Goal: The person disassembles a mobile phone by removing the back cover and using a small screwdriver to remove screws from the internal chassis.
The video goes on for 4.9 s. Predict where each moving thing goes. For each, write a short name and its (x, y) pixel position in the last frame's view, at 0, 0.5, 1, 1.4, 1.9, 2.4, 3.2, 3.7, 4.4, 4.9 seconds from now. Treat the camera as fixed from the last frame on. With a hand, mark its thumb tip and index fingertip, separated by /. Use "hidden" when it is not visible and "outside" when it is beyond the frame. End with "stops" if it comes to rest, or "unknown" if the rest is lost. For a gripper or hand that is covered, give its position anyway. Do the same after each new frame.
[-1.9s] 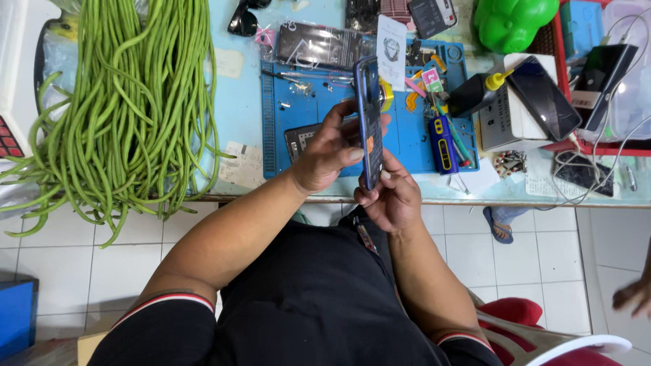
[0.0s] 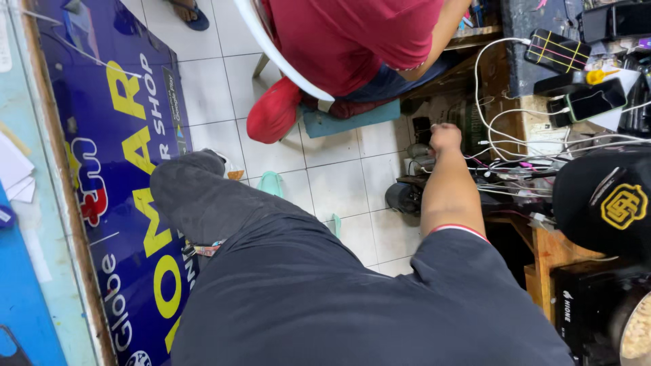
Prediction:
blue smartphone with exposed chassis: hidden hidden hidden (16, 355) (27, 330) (130, 220) (198, 191) (216, 179) (246, 174) (251, 174)
SIM ejector pin on red string: (435, 124) (453, 108) (390, 142) (299, 172) (255, 145) (247, 135) (278, 115) (266, 156) (274, 159) (276, 159)
right hand: (425, 129)/(425, 132) (456, 100)/(454, 102) (399, 132)/(394, 131) (296, 156)/(291, 159) (253, 143)/(249, 141) (251, 135)/(241, 127) (295, 114)/(287, 104) (270, 147)/(263, 136) (278, 154)/(281, 144) (281, 154)/(287, 147)

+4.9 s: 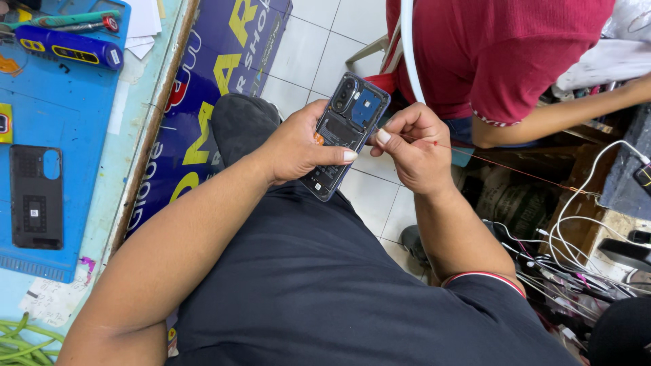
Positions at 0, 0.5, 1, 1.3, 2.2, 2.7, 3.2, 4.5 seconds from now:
blue smartphone with exposed chassis: (344, 136) (342, 136) (338, 134) (336, 133) (349, 151) (349, 128) (157, 162) outside
SIM ejector pin on red string: (375, 135) (375, 133) (380, 135) (374, 137) (387, 128) (395, 125) hidden hidden
left hand: (352, 158)/(351, 118) (350, 156)/(350, 116) (349, 156)/(340, 105) (351, 165)/(325, 104) (369, 177)/(349, 129) (362, 155)/(335, 114) (156, 182)/(151, 118) outside
right hand: (383, 133)/(392, 129) (383, 131)/(391, 128) (393, 138)/(385, 127) (388, 145)/(380, 134) (389, 133)/(391, 126) (422, 125)/(421, 120) (374, 193)/(380, 190) (60, 205)/outside

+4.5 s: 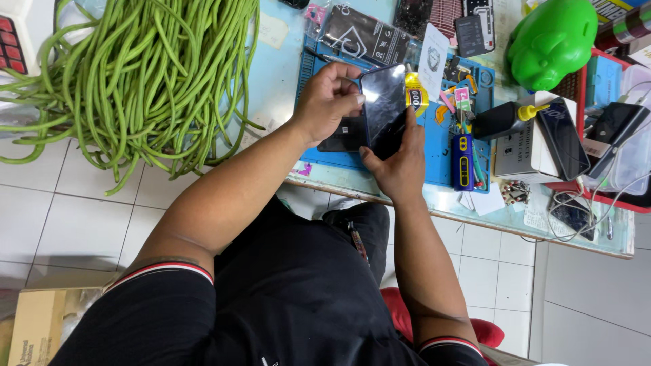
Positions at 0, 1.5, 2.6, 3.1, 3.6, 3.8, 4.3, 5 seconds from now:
blue smartphone with exposed chassis: (384, 110) (412, 122) (405, 122) (447, 132) (443, 158) stops
small white SIM tray: hidden hidden (384, 107) (377, 104) (356, 125) (345, 131) (343, 120) (343, 120)
left hand: (361, 99)/(358, 76) (393, 117)/(399, 84) (382, 106)/(387, 97) (372, 108)/(377, 98) (346, 124)/(342, 116) (334, 129)/(334, 125) (337, 137)/(328, 118) (335, 157)/(341, 121)
right hand: (362, 152)/(415, 108) (385, 158)/(446, 123) (380, 154)/(435, 125) (413, 163)/(467, 138) (414, 188)/(464, 160) (412, 186)/(459, 157) stops

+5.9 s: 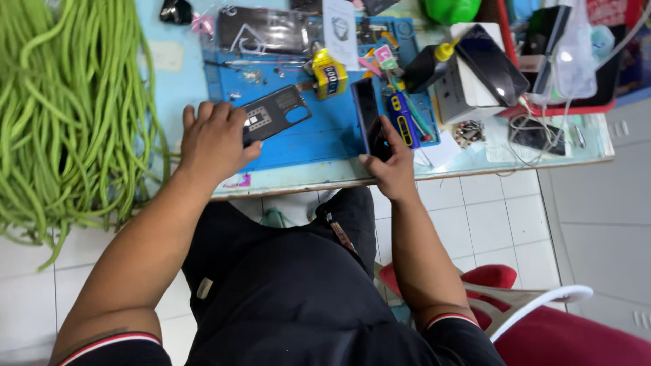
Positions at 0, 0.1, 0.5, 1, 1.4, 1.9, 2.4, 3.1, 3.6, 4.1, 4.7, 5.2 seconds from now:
blue smartphone with exposed chassis: (370, 119) (366, 120) (348, 130) (343, 133) (323, 120) (328, 129) (319, 147) (307, 144) stops
small precision screwdriver: hidden hidden hidden hidden hidden hidden hidden hidden hidden (433, 139) (477, 108) (387, 122)
left hand: (259, 148)/(240, 116) (261, 149)/(245, 118) (317, 143)/(297, 89) (323, 135)/(306, 78) (303, 127)/(288, 74) (309, 150)/(296, 108) (257, 149)/(262, 101) (250, 260)/(280, 179) (260, 250)/(249, 247) (243, 220)/(232, 216) (243, 193)/(238, 183) (277, 162)/(271, 139)
right hand: (363, 160)/(381, 117) (363, 159)/(373, 118) (378, 158)/(338, 145) (381, 151)/(323, 137) (340, 148)/(330, 127) (333, 169)/(362, 122) (339, 175)/(339, 127) (439, 271)/(434, 240) (384, 217)/(381, 216) (427, 146)/(429, 135) (479, 119)/(494, 101) (398, 123)/(403, 105)

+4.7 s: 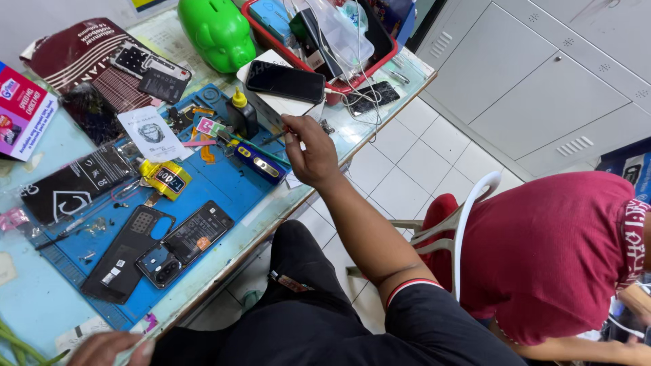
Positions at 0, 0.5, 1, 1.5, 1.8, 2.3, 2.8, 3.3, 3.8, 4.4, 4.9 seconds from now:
small precision screwdriver: (279, 134) (226, 189) (171, 220) (163, 224) (172, 223) (159, 229) (155, 233) (118, 245) (117, 247) (115, 243) (132, 243)
left hand: (150, 341)/(138, 336) (159, 291)/(134, 279) (180, 284)/(131, 260) (173, 289)/(129, 265) stops
right hand: (288, 139)/(284, 122) (236, 183)/(224, 170) (176, 221)/(171, 190) (166, 231)/(157, 199) (174, 228)/(170, 197) (164, 235)/(152, 210) (145, 246)/(141, 228) (127, 248)/(129, 232) (138, 249)/(120, 246) (142, 254)/(115, 244) (140, 246)/(124, 237)

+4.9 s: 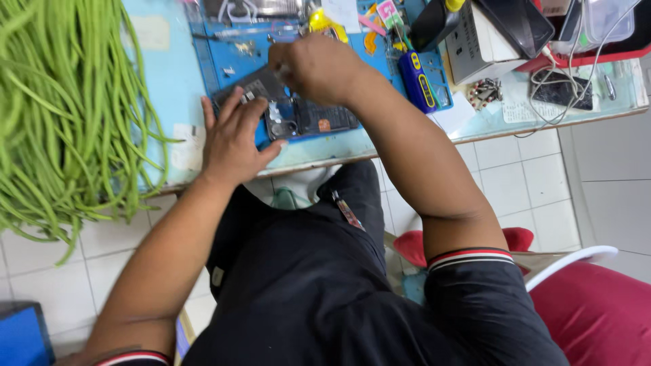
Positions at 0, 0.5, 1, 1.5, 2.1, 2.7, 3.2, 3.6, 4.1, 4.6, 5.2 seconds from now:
small precision screwdriver: (282, 77) (280, 71) (285, 79) (294, 78) (279, 80) (268, 87) (265, 88) (265, 86) (266, 79) (273, 81) (268, 83)
right hand: (287, 84)/(278, 67) (288, 84)/(280, 68) (284, 87)/(283, 70) (294, 82)/(290, 71) (286, 84)/(278, 71) (268, 82)/(265, 76) (268, 92)/(251, 75) (266, 85)/(258, 71) (269, 87)/(258, 73) (276, 80)/(267, 67) (271, 82)/(262, 69)

